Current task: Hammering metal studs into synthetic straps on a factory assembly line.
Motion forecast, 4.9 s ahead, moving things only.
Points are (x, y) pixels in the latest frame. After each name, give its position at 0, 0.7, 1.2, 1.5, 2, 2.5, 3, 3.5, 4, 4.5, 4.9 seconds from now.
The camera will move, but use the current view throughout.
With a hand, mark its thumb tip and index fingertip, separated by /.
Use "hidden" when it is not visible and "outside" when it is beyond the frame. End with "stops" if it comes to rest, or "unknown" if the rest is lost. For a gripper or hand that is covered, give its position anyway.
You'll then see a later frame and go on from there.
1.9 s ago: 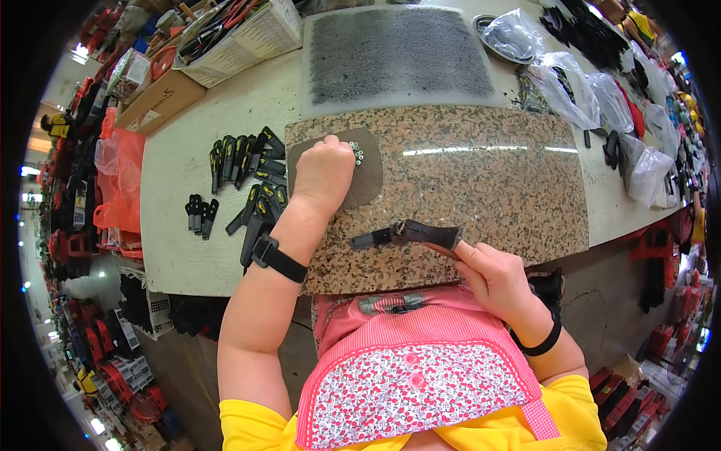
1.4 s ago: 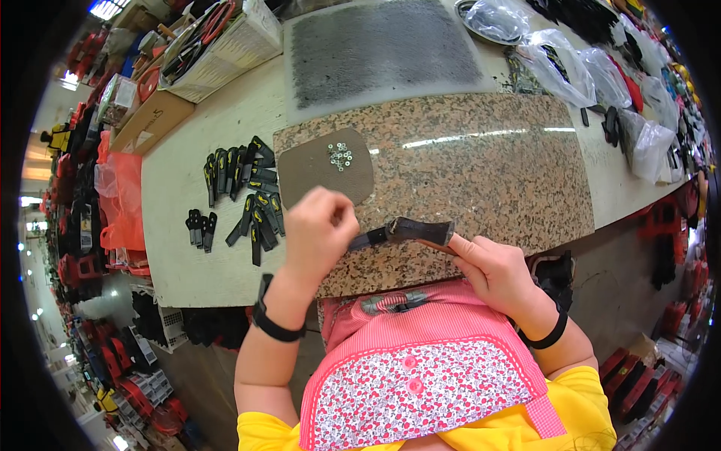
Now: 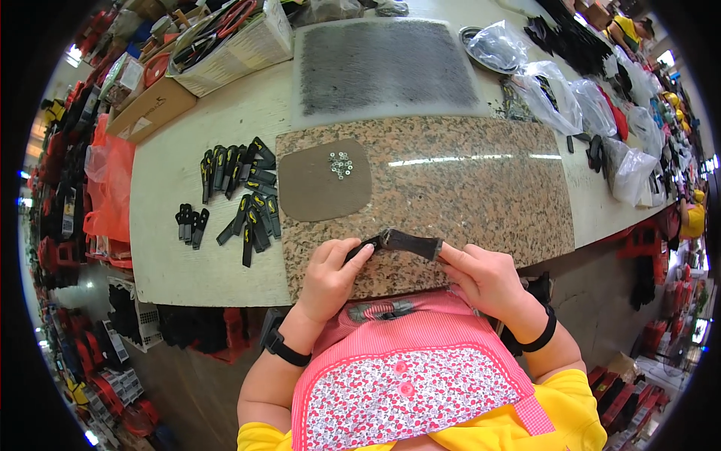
hammer with wooden handle: (426, 247) (424, 239) (475, 196) (484, 193) (488, 194) (481, 194) (456, 233) (433, 237) (425, 235) (416, 231) (411, 230)
black and grey strap: (364, 247) (369, 243) (199, 214) (191, 224) (190, 234) stops
black and grey strap: (228, 231) (228, 231) (228, 231) (228, 231) (246, 209) (381, 234) (373, 232) (374, 236) (374, 236) (387, 232) (379, 240)
left hand: (352, 264)/(370, 247) (362, 260)/(365, 248) (211, 219)/(187, 202) (199, 225)/(178, 214) (253, 213)/(247, 211) (378, 245)/(378, 234) (372, 269)/(381, 235) (357, 227)/(358, 203) (325, 169)/(323, 169) (362, 224)/(361, 225) (365, 244)/(364, 245)
right hand: (447, 272)/(430, 241) (442, 266)/(430, 242) (481, 228)/(484, 197) (490, 223)/(493, 195) (493, 224)/(497, 197) (485, 224)/(488, 197) (475, 254)/(473, 224) (457, 265)/(443, 232) (452, 265)/(440, 233) (445, 263)/(433, 229) (437, 262)/(428, 229)

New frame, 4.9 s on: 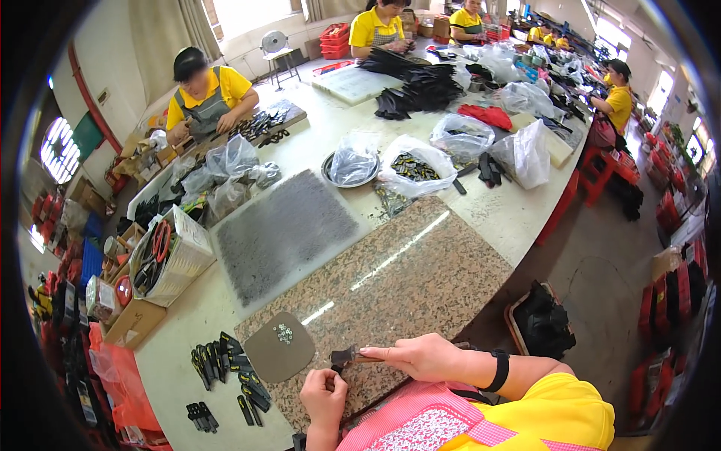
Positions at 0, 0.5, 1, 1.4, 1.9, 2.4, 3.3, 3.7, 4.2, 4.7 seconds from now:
hammer with wooden handle: (351, 356) (350, 359) (348, 360) (350, 360) (348, 361) (345, 367) (348, 371) (369, 359) (368, 364) (355, 364)
left hand: (336, 378)/(334, 378) (342, 389)/(340, 390) (346, 393)/(344, 391) (351, 394)/(347, 392) (348, 395)/(344, 392) (342, 393)/(338, 390) (335, 389)/(332, 388) (328, 379)/(325, 378) (335, 379)/(332, 376) (342, 388)/(337, 376)

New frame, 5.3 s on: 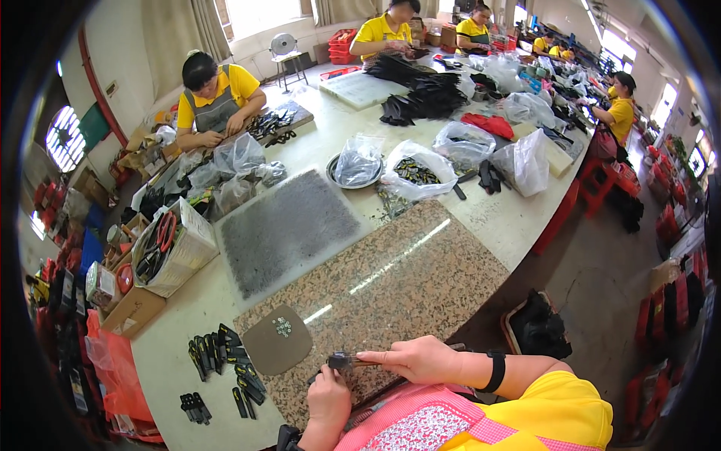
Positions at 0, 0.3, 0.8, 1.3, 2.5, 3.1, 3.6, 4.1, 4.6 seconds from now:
hammer with wooden handle: (349, 361) (347, 360) (348, 363) (366, 352) (360, 354) (360, 350) (362, 352) (365, 354) (358, 355)
left hand: (338, 377)/(333, 376) (335, 375)/(332, 373) (327, 384)/(328, 372) (328, 379)/(327, 368) (312, 372)/(305, 357) (278, 325)/(277, 325) (327, 376)/(326, 369) (327, 387)/(327, 373) (324, 384)/(320, 379)
right hand: (384, 371)/(359, 356) (383, 370)/(357, 354) (384, 373)/(358, 357) (397, 362)/(368, 347) (392, 363)/(362, 352) (391, 363)/(362, 349) (392, 365)/(365, 349) (394, 365)/(365, 351) (384, 365)/(353, 353)

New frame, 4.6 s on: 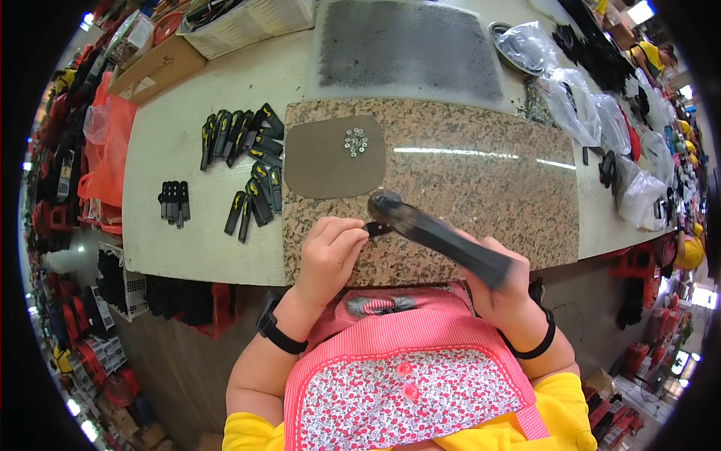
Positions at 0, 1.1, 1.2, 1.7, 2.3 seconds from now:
hammer with wooden handle: (445, 239) (496, 210) (477, 218) (441, 238) (440, 239)
black and grey strap: (373, 230) (194, 206) stops
black and grey strap: (234, 213) (371, 218) (390, 219) (373, 235) (373, 235)
left hand: (361, 241)/(362, 234) (298, 217)/(296, 212) (379, 231)/(383, 223) (345, 167)/(345, 150) (364, 196)/(364, 198)
right hand: (459, 269)/(447, 235) (501, 252)/(503, 217) (490, 260)/(487, 230) (461, 268)/(452, 237) (459, 269)/(452, 237)

